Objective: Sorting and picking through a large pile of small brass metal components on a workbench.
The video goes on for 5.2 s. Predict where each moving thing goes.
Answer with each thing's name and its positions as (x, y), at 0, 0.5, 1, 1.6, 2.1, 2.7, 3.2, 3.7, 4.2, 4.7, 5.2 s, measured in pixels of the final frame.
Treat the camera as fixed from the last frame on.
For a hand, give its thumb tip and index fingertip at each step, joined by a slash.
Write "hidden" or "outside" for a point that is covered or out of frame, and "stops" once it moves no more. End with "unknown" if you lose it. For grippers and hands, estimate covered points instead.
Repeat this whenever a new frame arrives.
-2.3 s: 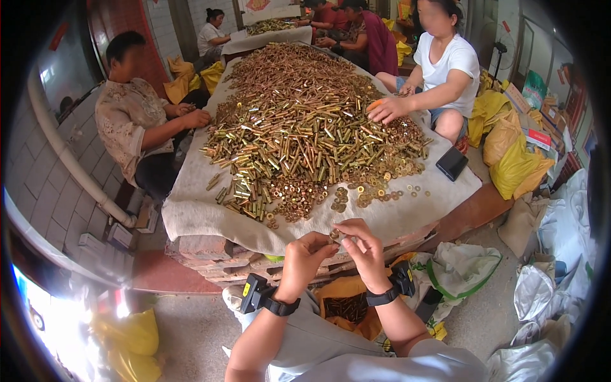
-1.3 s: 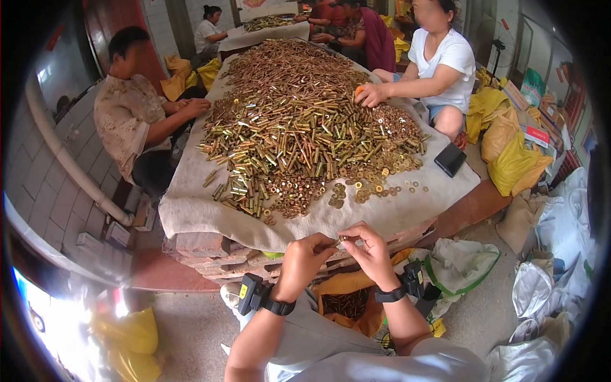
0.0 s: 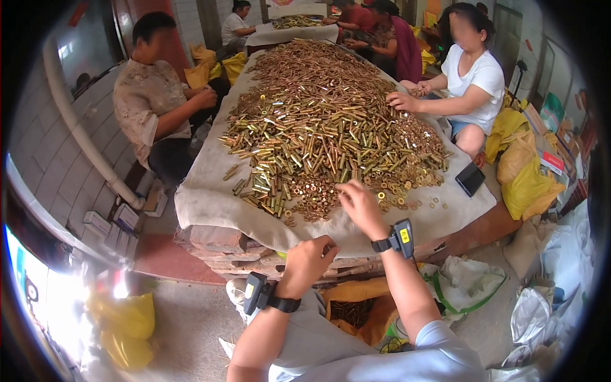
left hand: (337, 247)/(331, 248) (337, 249)/(334, 248) (317, 229)/(312, 212) (316, 227)/(316, 228) (320, 228)/(321, 227) (321, 230)/(321, 223) (319, 229)/(320, 220) (320, 226)/(320, 225) (323, 230)/(323, 228) (329, 232)/(330, 231) (331, 231)/(332, 231)
right hand: (340, 197)/(339, 192) (333, 169)/(337, 166) (340, 218)/(336, 214) (341, 181)/(339, 177) (340, 213)/(332, 203) (334, 226)/(330, 218) (361, 205)/(362, 197) (356, 210)/(356, 204) (355, 208)/(355, 201) (340, 217)/(336, 210) (339, 218)/(332, 213)

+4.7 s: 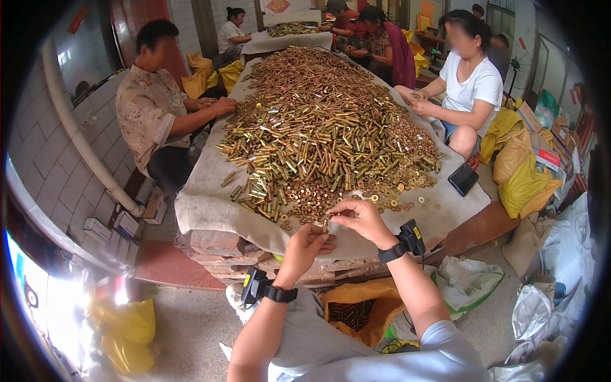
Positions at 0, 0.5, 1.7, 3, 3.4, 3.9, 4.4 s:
brass expansion bolt: (325, 226) (325, 225) (327, 226) (352, 264) hidden hidden hidden
left hand: (324, 235)/(325, 234) (325, 234)/(326, 233) (329, 235)/(328, 234) (347, 266)/(341, 258) (329, 245)/(322, 246) (324, 246)/(319, 246) (323, 247)/(319, 245)
right hand: (333, 220)/(329, 213) (332, 220)/(325, 215) (332, 227)/(326, 214) (360, 263)/(358, 259) (353, 239)/(351, 232) (341, 190)/(334, 185) (348, 183)/(350, 177)

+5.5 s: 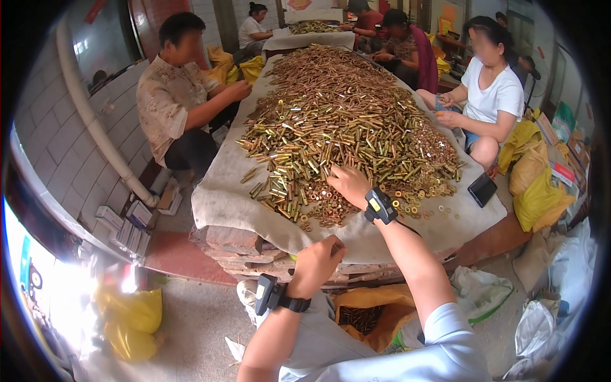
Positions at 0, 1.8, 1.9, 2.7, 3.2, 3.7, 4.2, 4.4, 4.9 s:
brass expansion bolt: hidden (356, 232) (356, 232) (348, 239) (348, 237) (346, 235) stops
left hand: (341, 251)/(339, 246) (347, 245)/(349, 241) (347, 246)/(349, 241) (352, 245)/(351, 244) (351, 246)/(351, 244) (347, 246)/(346, 243) stops
right hand: (335, 182)/(333, 181) (365, 215)/(370, 200) (365, 215)/(371, 200) (371, 215)/(374, 204) (369, 221)/(370, 216) (362, 226)/(362, 216) (357, 214)/(357, 208) (357, 225)/(357, 219) (358, 224)/(356, 217)

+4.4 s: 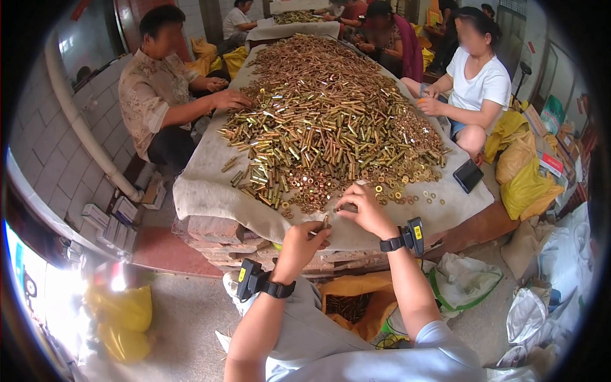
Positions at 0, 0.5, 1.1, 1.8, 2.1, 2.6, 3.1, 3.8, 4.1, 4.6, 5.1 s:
brass expansion bolt: (326, 221) (326, 222) (331, 222) (336, 223) (341, 225) (331, 220) (326, 221) (366, 269) (370, 280) hidden hidden
left hand: (327, 231)/(327, 228) (328, 231)/(327, 229) (332, 231)/(329, 228) (336, 233)/(334, 228) (340, 236)/(339, 232) (334, 231)/(332, 227) (329, 227)/(326, 222) (362, 275)/(357, 268) (369, 285)/(363, 278) (284, 203)/(278, 199) (291, 207)/(279, 200)
right hand: (340, 212)/(340, 205) (340, 210)/(339, 203) (336, 224)/(329, 214) (338, 222)/(332, 214) (341, 225)/(336, 215) (349, 228)/(337, 210) (356, 227)/(344, 224) (374, 269)/(379, 267) (376, 275)/(382, 277) (378, 262)/(387, 264) (354, 162)/(357, 151)

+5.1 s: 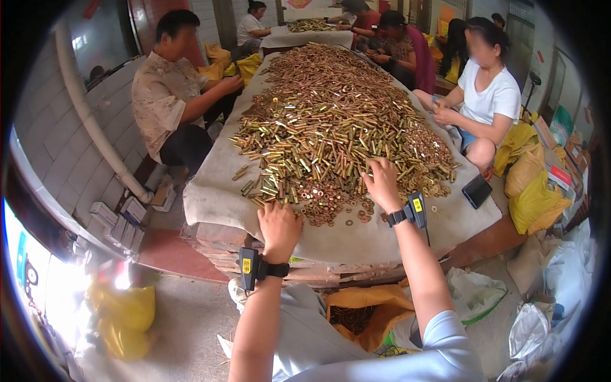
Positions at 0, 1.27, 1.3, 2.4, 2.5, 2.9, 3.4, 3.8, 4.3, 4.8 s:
brass expansion bolt: hidden (343, 165) (343, 165) (346, 198) (341, 214) (351, 223) (353, 229) (352, 239) (334, 224) (331, 226)
left hand: (299, 218)/(287, 211) (330, 241)/(325, 229) (330, 241)/(325, 229) (335, 228)/(325, 207) (339, 226)/(330, 205) (321, 218)/(327, 213) (344, 240)/(341, 230) (350, 248)/(349, 235) (335, 234)/(336, 231) (331, 233)/(331, 229)
right hand: (363, 176)/(367, 164) (350, 174)/(344, 167) (349, 174)/(342, 167) (351, 204)/(353, 200) (346, 220)/(348, 216) (361, 225)/(362, 219) (367, 224)/(369, 219) (361, 235)/(362, 230) (350, 210)/(350, 204) (352, 225)/(352, 219)

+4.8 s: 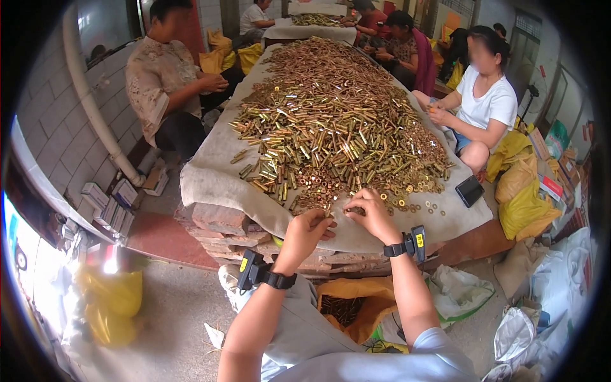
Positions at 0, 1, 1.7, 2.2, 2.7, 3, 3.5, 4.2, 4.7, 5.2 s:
brass expansion bolt: (328, 213) (341, 219) (346, 223) (348, 223) (351, 222) (349, 220) (332, 216) (360, 254) hidden hidden
left hand: (328, 220)/(328, 216) (339, 229)/(339, 225) (345, 232)/(344, 230) (345, 232)/(345, 231) (346, 232)/(344, 230) (346, 230)/(344, 228) (334, 223)/(328, 217) (356, 257)/(351, 253) (328, 222)/(320, 219) (317, 218)/(313, 216)
right hand: (348, 215)/(348, 209) (347, 221)/(343, 212) (350, 223)/(345, 214) (347, 226)/(348, 210) (347, 224)/(348, 207) (355, 226)/(354, 208) (353, 238)/(353, 217) (367, 247)/(370, 248) (376, 258)/(382, 265) (363, 201)/(366, 197)

